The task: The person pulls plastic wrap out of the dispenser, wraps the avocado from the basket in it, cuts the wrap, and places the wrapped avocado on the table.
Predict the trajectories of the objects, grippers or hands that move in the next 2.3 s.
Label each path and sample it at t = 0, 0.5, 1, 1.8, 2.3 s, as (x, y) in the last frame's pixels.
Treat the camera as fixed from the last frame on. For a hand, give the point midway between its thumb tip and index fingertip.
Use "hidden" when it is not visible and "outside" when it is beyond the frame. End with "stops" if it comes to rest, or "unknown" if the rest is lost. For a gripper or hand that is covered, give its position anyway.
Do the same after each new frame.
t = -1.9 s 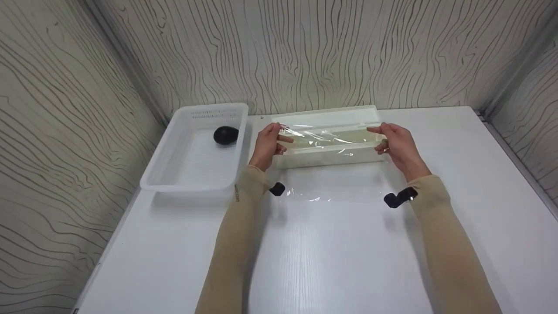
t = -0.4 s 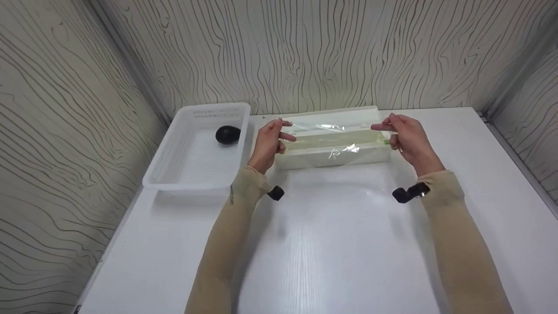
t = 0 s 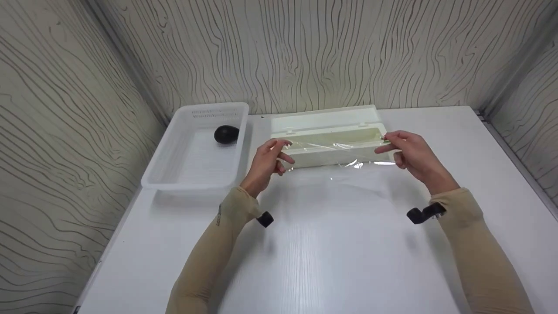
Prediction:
clear plastic wrap sheet: (337, 166) (339, 178) (338, 195) (336, 207) (336, 209)
left hand: (295, 151) (296, 172) (295, 187) (294, 212) (283, 167)
right hand: (390, 146) (396, 171) (399, 197) (403, 188) (397, 151)

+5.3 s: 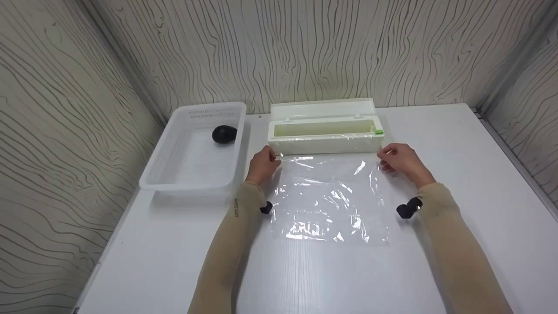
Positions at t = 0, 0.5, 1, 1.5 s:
left hand: (284, 167) (283, 164) (289, 154) (286, 145)
right hand: (385, 163) (382, 164) (376, 151) (376, 142)

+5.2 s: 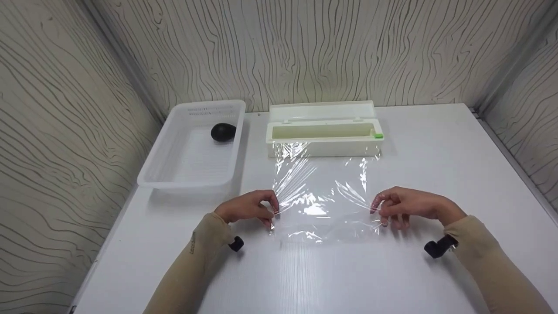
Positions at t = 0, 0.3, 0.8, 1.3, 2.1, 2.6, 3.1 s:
left hand: (282, 221) (286, 225) (283, 222) (287, 231) (290, 236) (292, 240) (288, 242)
right hand: (383, 222) (382, 228) (390, 232) (381, 234) (371, 218) (352, 208) (367, 207)

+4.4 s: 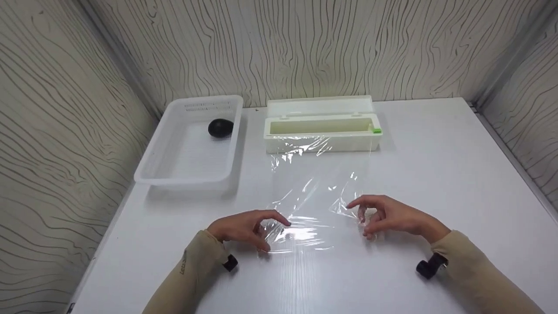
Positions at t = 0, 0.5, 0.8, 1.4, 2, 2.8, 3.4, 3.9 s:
clear plastic wrap sheet: (319, 195) (323, 198) (325, 199) (325, 200) (326, 201) stops
left hand: (286, 246) (289, 250) (289, 252) (288, 250) (287, 248) (284, 255) (280, 258) (279, 236)
right hand: (363, 227) (377, 240) (381, 242) (382, 245) (390, 242) (391, 236) (399, 235) (401, 215)

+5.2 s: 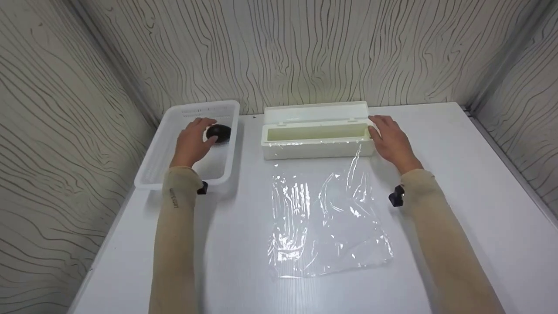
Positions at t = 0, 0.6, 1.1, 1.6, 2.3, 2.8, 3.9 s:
dark avocado: (219, 133) (219, 133) (219, 133) (219, 133) (223, 139) (223, 144) (221, 146)
left hand: (223, 138) (216, 131) (232, 163) (231, 158) (229, 148) (228, 149) (231, 154)

